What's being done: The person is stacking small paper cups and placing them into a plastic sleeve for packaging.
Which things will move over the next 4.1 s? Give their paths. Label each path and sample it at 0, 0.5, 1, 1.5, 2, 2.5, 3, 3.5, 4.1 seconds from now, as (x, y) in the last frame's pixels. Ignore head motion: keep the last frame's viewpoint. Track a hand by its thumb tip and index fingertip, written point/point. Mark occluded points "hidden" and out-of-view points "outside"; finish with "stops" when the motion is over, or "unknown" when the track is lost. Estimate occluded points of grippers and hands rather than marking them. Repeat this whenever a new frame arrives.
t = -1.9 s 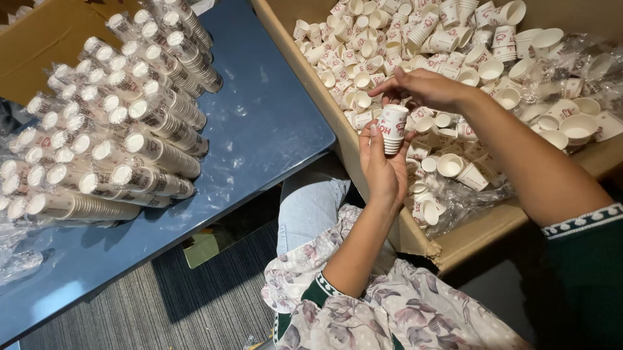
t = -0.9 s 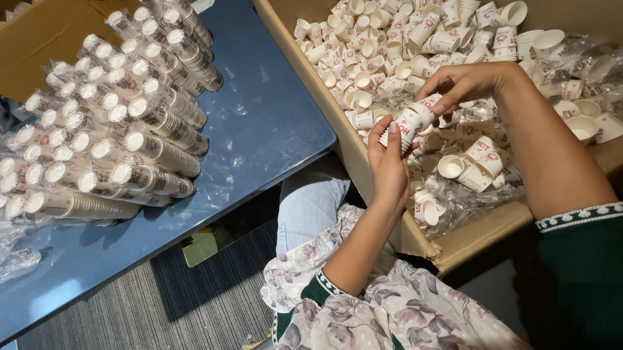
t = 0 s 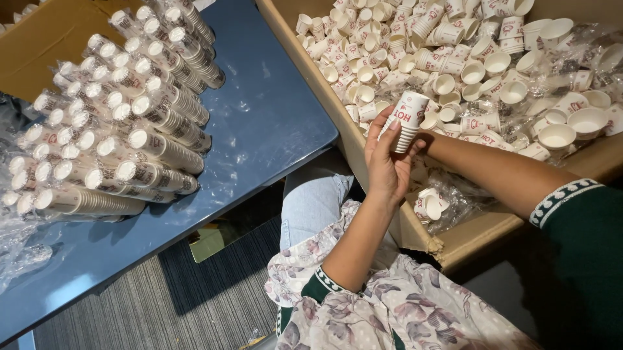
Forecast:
stack of nested paper cups: (406, 122) (407, 121) (406, 120) (400, 122) (416, 121) (390, 132) (402, 130) (437, 144) (438, 141)
left hand: (394, 123)/(392, 108) (395, 123)/(393, 107) (394, 122)/(394, 107) (387, 123)/(386, 110) (421, 126)/(423, 105) (371, 120)/(387, 111) (393, 120)/(398, 109) (446, 138)/(437, 121) (447, 139)/(435, 120)
right hand: (402, 145)/(402, 145) (396, 151)/(391, 150) (390, 128)/(382, 127) (416, 57)/(400, 54) (421, 99)/(405, 87) (402, 139)/(393, 138) (406, 141)/(398, 121) (393, 129)/(373, 117) (442, 155)/(417, 154)

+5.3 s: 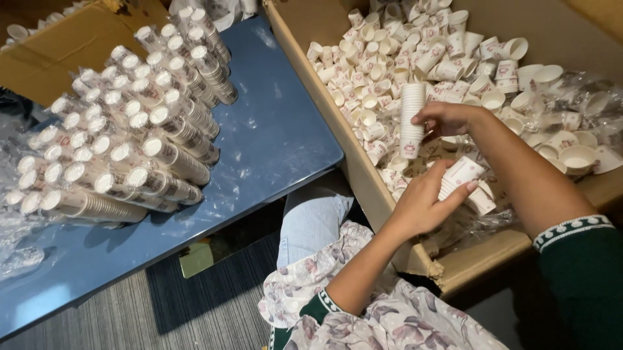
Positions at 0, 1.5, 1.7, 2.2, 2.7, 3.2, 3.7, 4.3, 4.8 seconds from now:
stack of nested paper cups: (458, 180) (461, 198) (461, 199) (461, 199) (433, 187) (457, 195) (297, 183) (219, 160) (213, 147)
long stack of paper cups: (412, 121) (458, 72) (463, 71) (461, 76) hidden hidden hidden hidden hidden
small white printed paper cup: hidden hidden hidden (430, 116) (386, 133) (239, 169) (239, 169) hidden hidden
left hand: (471, 186)/(455, 163) (472, 209)/(457, 181) (471, 210)/(458, 181) (472, 210)/(458, 181) (443, 185)/(434, 166) (468, 204)/(460, 179) (301, 185)/(277, 170) (231, 155)/(194, 160) (226, 144)/(192, 145)
right hand: (412, 123)/(407, 126) (470, 72)/(503, 33) (484, 68)/(494, 43) (441, 121)/(434, 114) (452, 96)/(443, 92) (414, 136)/(403, 128) (413, 129)/(406, 123) (419, 123)/(410, 119) (421, 123)/(412, 119)

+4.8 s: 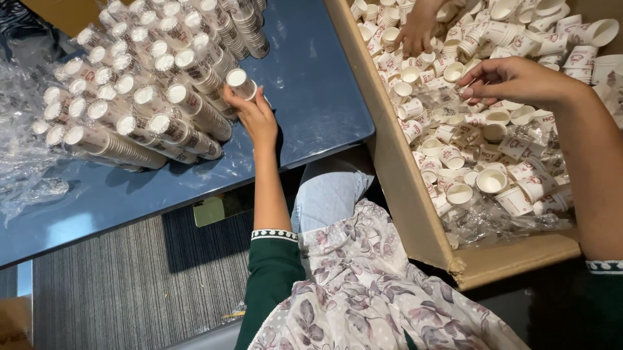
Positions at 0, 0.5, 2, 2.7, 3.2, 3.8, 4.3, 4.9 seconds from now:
stack of nested paper cups: (245, 89) (251, 89) (452, 111) (515, 153) (500, 146) (519, 147) (516, 139) (517, 133)
left hand: (258, 89)/(224, 84) (266, 95)/(233, 82) (451, 100)/(454, 87) (524, 151)/(514, 136) (511, 133)/(501, 124) (515, 153)/(513, 124) (513, 141)/(512, 122) (512, 139)/(507, 115)
right hand: (471, 92)/(461, 87) (420, 130)/(414, 113) (455, 74)/(422, 69) (423, 147)/(423, 128) (539, 113)/(498, 103) (420, 121)/(420, 122) (406, 131)/(402, 126) (441, 129)/(444, 107)

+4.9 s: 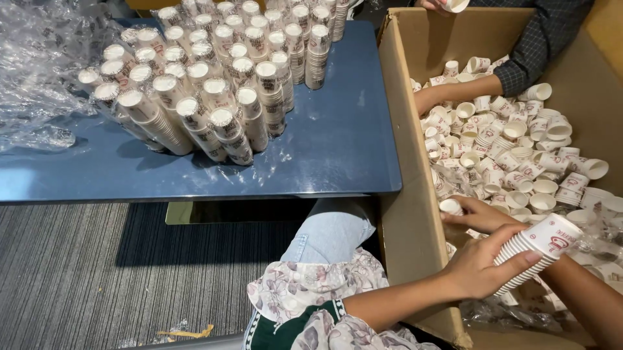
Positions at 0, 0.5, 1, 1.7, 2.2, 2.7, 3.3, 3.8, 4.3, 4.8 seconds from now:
stack of nested paper cups: (533, 253) (535, 255) (552, 294) (546, 280) (521, 249) (514, 248) (503, 229) (568, 278) (567, 278) (562, 281)
small white printed paper cup: hidden hidden hidden (481, 188) (575, 179) (534, 201) hidden hidden hidden hidden
left hand: (532, 258)/(524, 233) (542, 263)/(528, 238) (548, 303)/(550, 276) (544, 290)/(547, 263) (526, 251)/(518, 229) (524, 245)/(503, 212) (508, 231)/(487, 192) (548, 289)/(562, 251) (551, 288)/(562, 253) (548, 289)/(556, 256)
right hand: (446, 217)/(452, 198) (539, 185)/(539, 187) (435, 226)/(427, 208) (476, 199)/(472, 183) (582, 186)/(552, 176) (558, 203)/(492, 207) (520, 208)/(506, 166) (447, 228)/(429, 212) (462, 194)/(463, 185) (448, 219)/(448, 202)

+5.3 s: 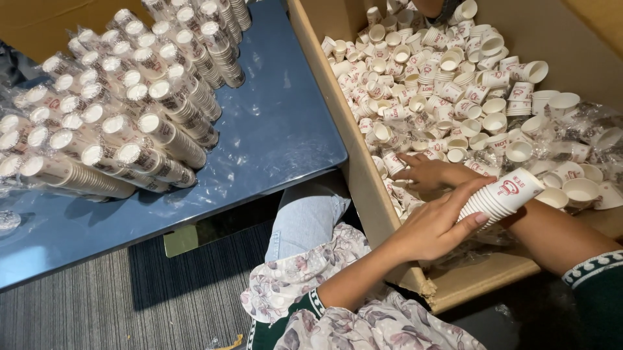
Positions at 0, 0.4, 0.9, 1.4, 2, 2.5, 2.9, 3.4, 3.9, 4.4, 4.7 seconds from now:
stack of nested paper cups: (496, 201) (497, 202) (488, 198) (467, 181) (437, 160) (437, 159) (447, 163) (450, 166) (445, 161) (449, 161) (455, 166)
small white printed paper cup: hidden hidden (441, 108) (469, 112) hidden hidden hidden hidden hidden hidden hidden
small white printed paper cup: hidden hidden hidden hidden hidden hidden (439, 106) (467, 97) hidden hidden hidden
left hand: (484, 214)/(491, 178) (483, 215)/(490, 179) (481, 206)/(485, 170) (453, 184)/(457, 160) (427, 170)/(419, 142) (424, 171)/(420, 141) (432, 173)/(430, 144) (440, 171)/(434, 144) (437, 171)/(431, 144) (440, 171)/(434, 143) (443, 175)/(437, 147)
right hand: (415, 191)/(391, 178) (417, 188)/(400, 167) (454, 102)/(465, 98) (479, 113)/(493, 111) (493, 107)/(476, 105) (433, 134)/(429, 123) (437, 113)/(430, 100) (488, 102)/(467, 79) (443, 120)/(434, 111) (430, 143)/(431, 139) (457, 125)/(447, 120)

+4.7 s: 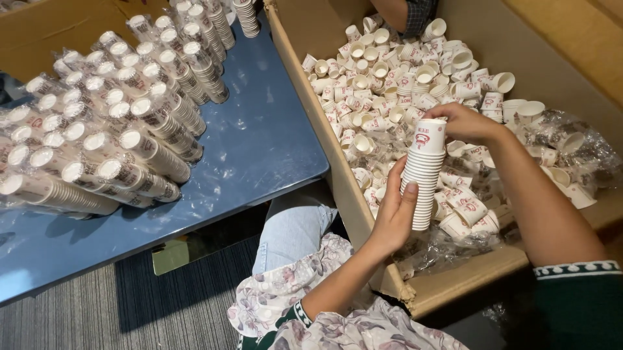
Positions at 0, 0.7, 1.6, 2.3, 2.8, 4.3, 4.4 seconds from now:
stack of nested paper cups: (423, 174) (439, 180) (426, 156) (260, 149) stops
clear plastic sleeve: hidden hidden hidden hidden (458, 84) (286, 170) (333, 191)
left hand: (412, 183)/(407, 156) (427, 186)/(423, 162) (422, 183)/(402, 149) (275, 155)/(247, 150) (287, 167)/(251, 165) (291, 177)/(274, 156) (294, 173)/(276, 147)
right hand: (430, 134)/(421, 129) (458, 128)/(438, 127) (501, 82)/(434, 74) (473, 171)/(465, 169) (473, 86)/(485, 58) (333, 119)/(302, 146) (320, 136)/(306, 160)

